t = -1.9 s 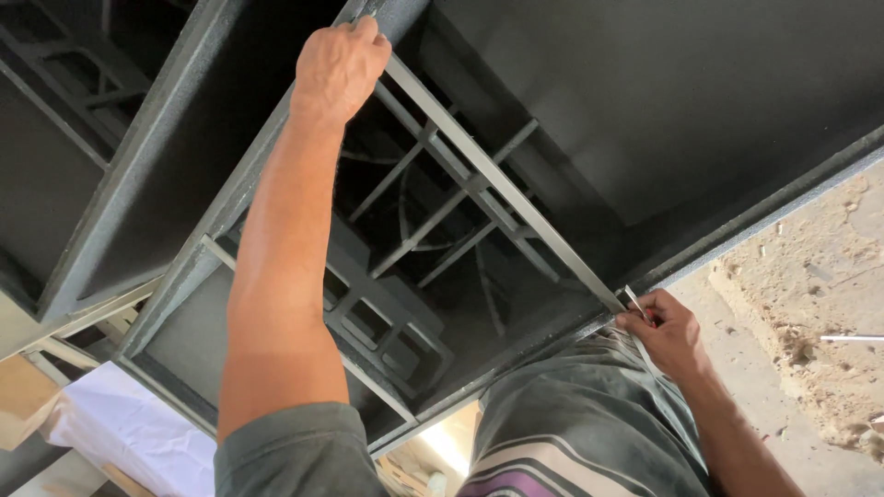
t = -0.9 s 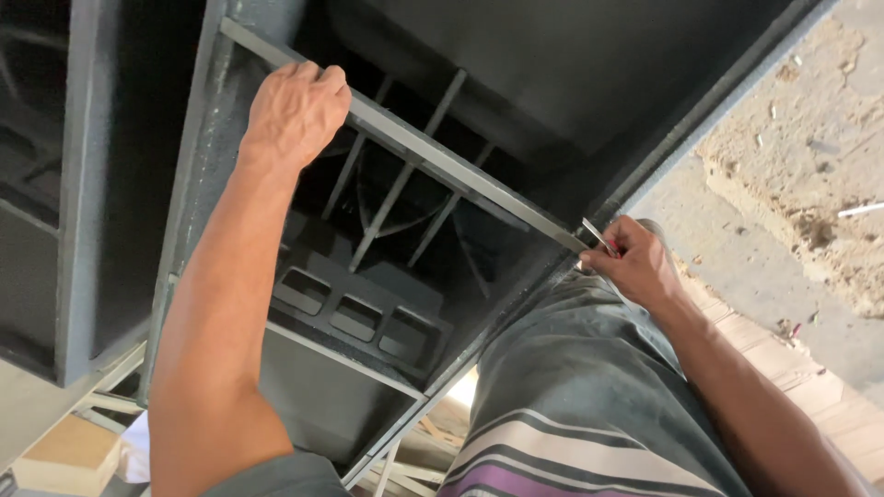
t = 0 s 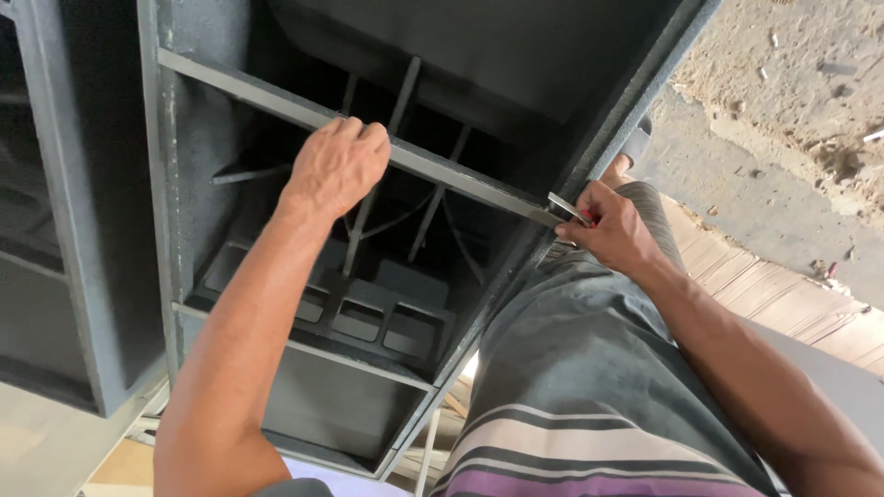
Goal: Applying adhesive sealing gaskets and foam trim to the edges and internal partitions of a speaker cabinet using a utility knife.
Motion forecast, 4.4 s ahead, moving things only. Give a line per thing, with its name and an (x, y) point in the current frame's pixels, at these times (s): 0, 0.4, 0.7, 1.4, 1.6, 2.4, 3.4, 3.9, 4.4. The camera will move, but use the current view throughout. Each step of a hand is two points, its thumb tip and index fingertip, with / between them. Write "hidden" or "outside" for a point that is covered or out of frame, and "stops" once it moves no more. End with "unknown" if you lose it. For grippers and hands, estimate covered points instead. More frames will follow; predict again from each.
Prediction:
red utility knife: (579, 214) (574, 213) (572, 215) (569, 214) (569, 214) (572, 217) (574, 215) (645, 176) (605, 154)
narrow gray foam strip: (373, 142) (366, 136) (364, 138) (364, 139) (362, 137) (358, 137) (392, 152) (446, 174) (487, 162)
left hand: (368, 144)/(370, 152) (404, 160)/(405, 168) (446, 173)/(444, 183) (508, 194)/(505, 204) (524, 205)/(519, 215) (536, 217)/(540, 210) (548, 241)/(556, 216) (575, 253)/(566, 248) (572, 230)/(582, 221)
right hand: (560, 234)/(581, 218) (558, 233)/(578, 217) (555, 233)/(578, 218) (553, 234)/(573, 220) (552, 234)/(575, 221) (554, 235)/(575, 222) (561, 230)/(582, 216) (638, 196)/(633, 170) (587, 171)/(563, 187)

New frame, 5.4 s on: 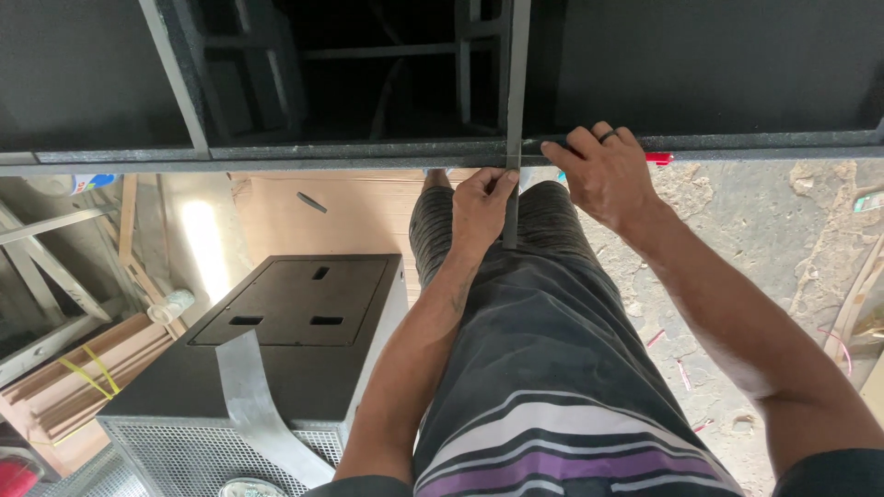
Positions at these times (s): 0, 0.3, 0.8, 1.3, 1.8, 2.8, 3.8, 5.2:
red utility knife: (597, 153) (586, 152) (596, 154) (599, 156) (574, 159) (580, 253) (211, 482) (361, 210)
short gray foam offcut: hidden hidden hidden (496, 245) (423, 261) (240, 453) (225, 485) (225, 485)
wide gray foam sheet: (258, 418) (258, 418) (258, 418) (258, 418) (258, 418) (258, 418) outside (246, 426)
left hand: (507, 171)/(514, 178) (508, 173)/(513, 178) (506, 172)/(512, 178) (487, 217)/(487, 222) (426, 270)/(429, 276) (240, 477)/(225, 489) outside outside
right hand: (573, 152)/(549, 150) (564, 153)/(538, 150) (572, 159)/(548, 151) (577, 157)/(557, 146) (543, 180)/(518, 157) (555, 251)/(550, 237) outside/(204, 486) (331, 185)/(324, 182)

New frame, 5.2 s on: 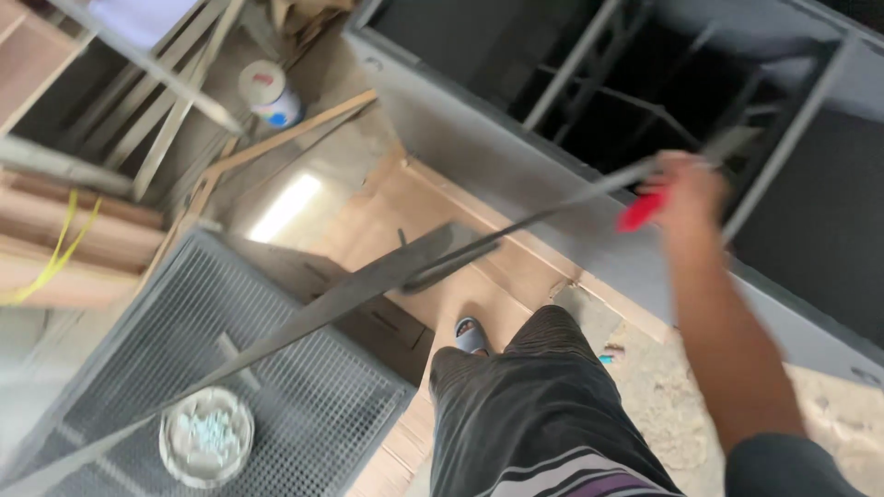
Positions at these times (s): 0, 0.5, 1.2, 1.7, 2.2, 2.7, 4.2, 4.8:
red utility knife: (670, 188) (709, 217) (813, 295) (843, 415) outside outside outside outside
wide gray foam sheet: (283, 335) (24, 443) (239, 366) hidden hidden hidden hidden hidden
narrow gray foam strip: (552, 210) (597, 230) (717, 285) (849, 335) outside outside outside outside
left hand: (111, 433)/(122, 419) outside (535, 309)/(528, 247) outside outside outside outside outside

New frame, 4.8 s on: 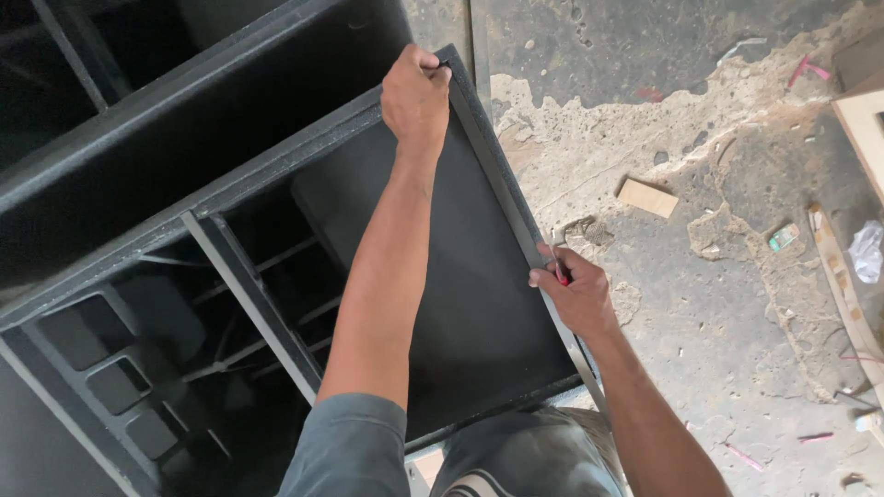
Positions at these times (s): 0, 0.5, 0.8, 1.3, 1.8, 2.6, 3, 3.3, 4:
red utility knife: (559, 272) (584, 312) (601, 349) (602, 363) (634, 411) (611, 396) stops
narrow gray foam strip: (514, 221) (526, 244) (529, 252) (525, 250) (541, 281) (529, 270) stops
left hand: (440, 75)/(436, 71) (430, 104)/(445, 75) (424, 103)/(443, 75) (428, 108)/(450, 79) (429, 106)/(446, 77) (437, 107)/(442, 74) (444, 111)/(455, 91) (452, 112)/(452, 89) (477, 149)/(460, 140)
right hand: (534, 278)/(539, 254) (554, 319)/(558, 301) (572, 355)/(576, 344) (574, 368)/(580, 359) (607, 413)/(604, 411) (587, 397)/(596, 396) stops

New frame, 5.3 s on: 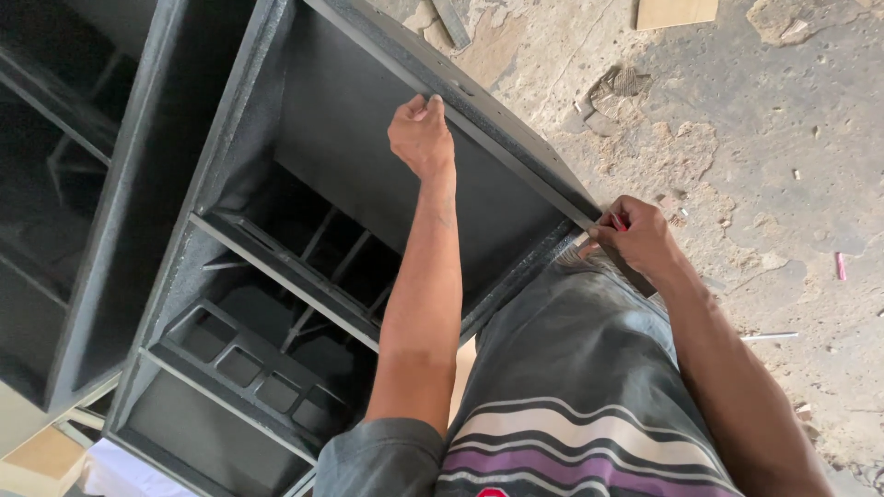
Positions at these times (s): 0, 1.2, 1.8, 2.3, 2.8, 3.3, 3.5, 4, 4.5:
red utility knife: (616, 222) (615, 218) (616, 219) (620, 217) (632, 214) (661, 180) (643, 164) (632, 164) (636, 165)
narrow gray foam strip: (477, 133) (517, 182) (535, 204) (541, 225) (477, 225) (535, 325) (563, 309) (546, 333) (546, 328)
left hand: (432, 100)/(419, 101) (518, 166)/(502, 166) (549, 192)/(531, 190) (573, 211)/(546, 203) (577, 212)/(555, 210) (597, 228)/(595, 236) (600, 223)/(597, 226) (605, 222)/(603, 222) (604, 221)/(603, 221)
right hand: (589, 233)/(602, 228) (588, 231)/(597, 225) (588, 230)/(598, 224) (590, 229)/(602, 223) (611, 227)/(620, 216) (673, 190)/(639, 183) (644, 178)/(610, 188) (630, 172)/(595, 191) (630, 175)/(598, 193)

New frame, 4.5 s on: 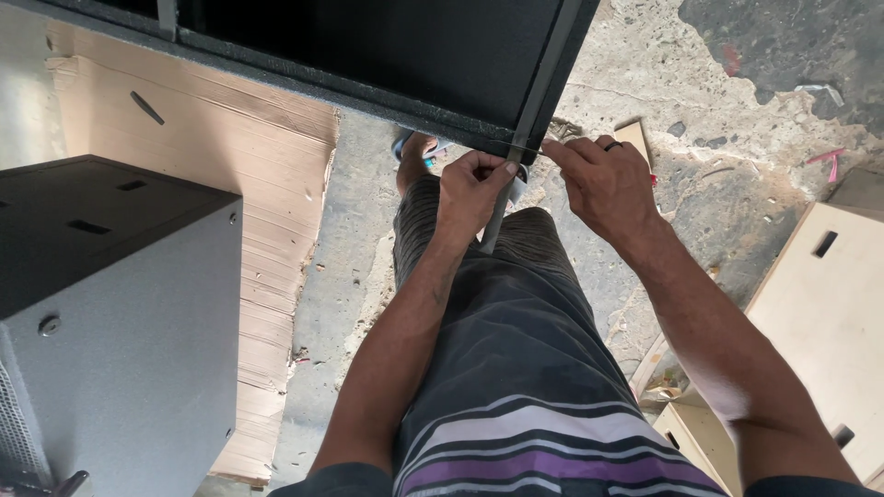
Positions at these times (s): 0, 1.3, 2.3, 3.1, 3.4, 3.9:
red utility knife: (583, 163) (614, 178) (609, 173) (587, 157) (544, 108) (539, 116)
narrow gray foam strip: (539, 88) (504, 135) (510, 135) (560, 89) stops
short gray foam offcut: hidden hidden hidden (462, 253) (422, 272) (383, 280)
left hand: (511, 167)/(505, 167) (508, 165)/(506, 168) (505, 167)/(504, 170) (476, 211)/(469, 214) (421, 239)/(422, 245) (378, 264)/(377, 261)
right hand: (567, 165)/(542, 143) (601, 175)/(576, 162) (594, 172)/(560, 150) (569, 175)/(580, 138) (513, 140)/(542, 92) (519, 142)/(530, 100)

